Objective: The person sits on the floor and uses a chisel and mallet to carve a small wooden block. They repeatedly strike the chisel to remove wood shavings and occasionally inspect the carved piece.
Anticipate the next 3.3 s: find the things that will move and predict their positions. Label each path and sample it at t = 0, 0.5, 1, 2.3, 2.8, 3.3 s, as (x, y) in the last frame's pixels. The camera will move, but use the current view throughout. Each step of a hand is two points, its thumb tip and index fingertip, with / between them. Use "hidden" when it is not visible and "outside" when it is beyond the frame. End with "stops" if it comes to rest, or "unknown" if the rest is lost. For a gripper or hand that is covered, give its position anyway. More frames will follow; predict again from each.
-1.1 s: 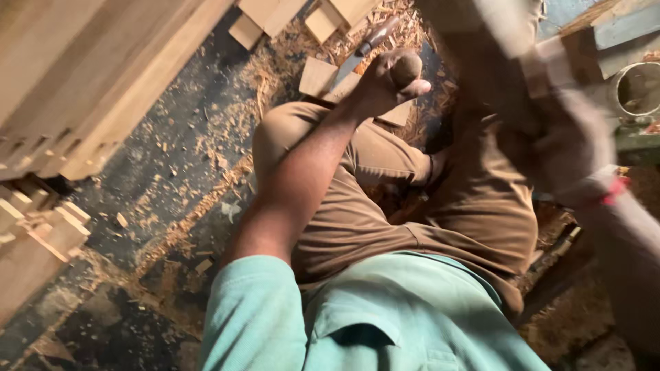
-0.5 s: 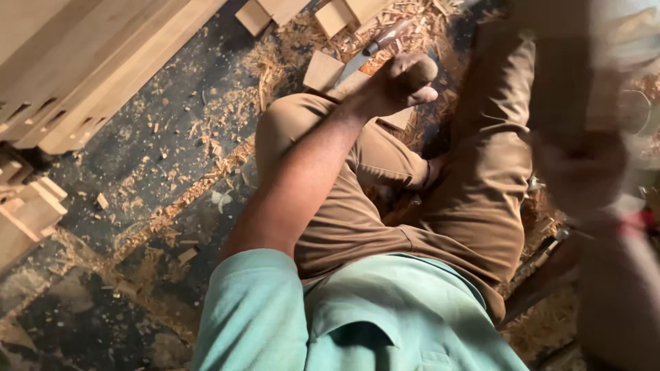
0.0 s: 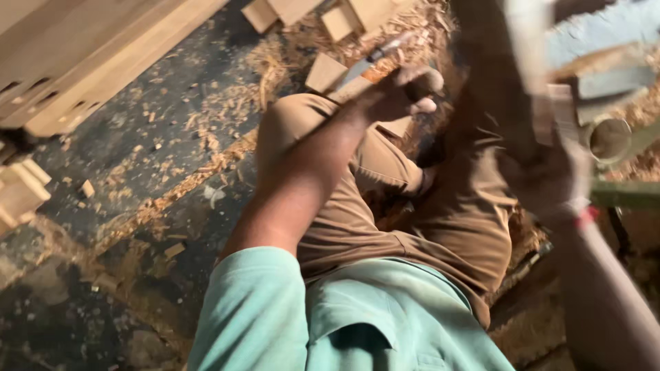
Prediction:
wooden mallet: (510, 77) (477, 85) (554, 131) (421, 158) stops
chisel with round wooden handle: (421, 87) (418, 91) (423, 90) (403, 91) (432, 33) (433, 66)
left hand: (434, 104)/(424, 98) (431, 107)/(438, 90) (430, 111)/(432, 89) (442, 93)/(418, 95) (466, 22)/(439, 45) (458, 88)/(449, 42)
right hand: (495, 155)/(548, 89) (482, 159)/(524, 94) (491, 162)/(551, 92) (412, 184)/(416, 170) (407, 187)/(415, 168) (408, 189)/(419, 167)

